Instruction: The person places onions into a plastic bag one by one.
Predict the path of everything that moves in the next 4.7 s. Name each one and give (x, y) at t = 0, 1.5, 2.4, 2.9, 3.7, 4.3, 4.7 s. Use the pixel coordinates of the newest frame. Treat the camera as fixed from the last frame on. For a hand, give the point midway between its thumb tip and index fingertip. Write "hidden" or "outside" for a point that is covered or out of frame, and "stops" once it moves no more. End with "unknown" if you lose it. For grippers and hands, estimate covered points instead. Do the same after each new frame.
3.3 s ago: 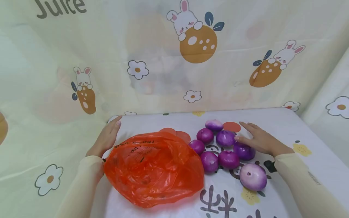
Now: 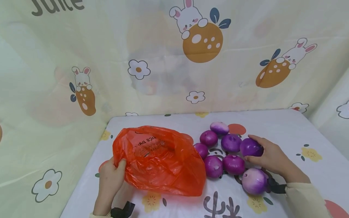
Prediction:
dark purple onion: (251, 148) (228, 141) (206, 144) (190, 149) (174, 158) (171, 161) (170, 163)
right hand: (249, 146) (226, 138) (205, 141) (191, 147) (174, 157) (171, 159) (171, 162)

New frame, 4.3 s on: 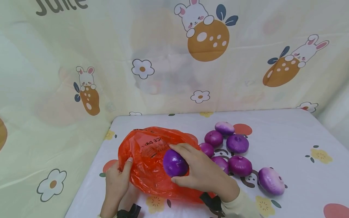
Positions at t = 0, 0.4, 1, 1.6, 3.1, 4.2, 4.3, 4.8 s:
dark purple onion: (176, 163) (175, 165) (174, 168) (173, 171) (172, 175) stops
right hand: (176, 160) (176, 163) (175, 166) (175, 169) (173, 173) (174, 170) (177, 169) (198, 162)

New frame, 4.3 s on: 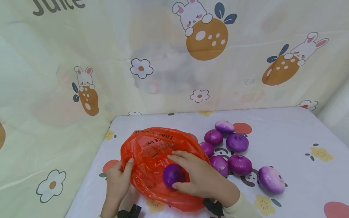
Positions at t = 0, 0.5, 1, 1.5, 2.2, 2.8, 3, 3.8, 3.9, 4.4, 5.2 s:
pale purple and white onion: (271, 180) (271, 180) (271, 180) (271, 180) (271, 180) (271, 180) (269, 180) (269, 176) (269, 174) (263, 169) (253, 160)
right hand: (176, 169) (197, 161) (225, 155) (248, 155) (261, 163) (262, 166) (262, 168) (261, 164) (261, 162) (258, 157) (250, 150)

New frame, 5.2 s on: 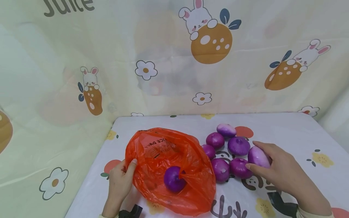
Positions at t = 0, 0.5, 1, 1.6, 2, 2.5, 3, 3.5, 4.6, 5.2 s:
red plastic bag: (167, 167) (168, 167) (168, 167) (168, 167) (169, 167) (169, 166) (169, 166) (168, 166) (160, 168) (161, 158)
pale purple and white onion: (259, 159) (247, 150) (238, 149) (229, 149) (220, 149) (211, 150) (200, 154) (191, 155) (172, 164) (164, 172)
right hand: (252, 153) (239, 145) (232, 142) (222, 143) (214, 145) (205, 147) (195, 151) (186, 153) (170, 162) (164, 170)

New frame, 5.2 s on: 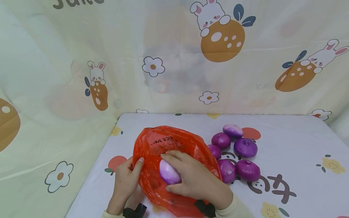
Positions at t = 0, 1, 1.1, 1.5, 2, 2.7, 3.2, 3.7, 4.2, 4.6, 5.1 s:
red plastic bag: (166, 156) (171, 155) (171, 155) (172, 157) (173, 159) (175, 163) (175, 158) (174, 167) stops
pale purple and white onion: (170, 171) (166, 176) (166, 177) (164, 179) (162, 182) (163, 184) stops
right hand: (169, 170) (167, 174) (167, 174) (165, 178) (163, 180) (163, 183) (164, 176) (204, 157) (238, 156) (242, 164) (242, 165)

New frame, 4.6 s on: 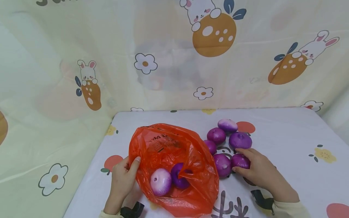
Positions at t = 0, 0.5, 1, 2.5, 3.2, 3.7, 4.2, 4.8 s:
magenta onion: (240, 163) (240, 163) (240, 160) (233, 152) (224, 148) (216, 145) (210, 145) (199, 145)
right hand: (238, 158) (237, 159) (238, 157) (230, 148) (222, 144) (216, 144) (209, 145) (199, 145)

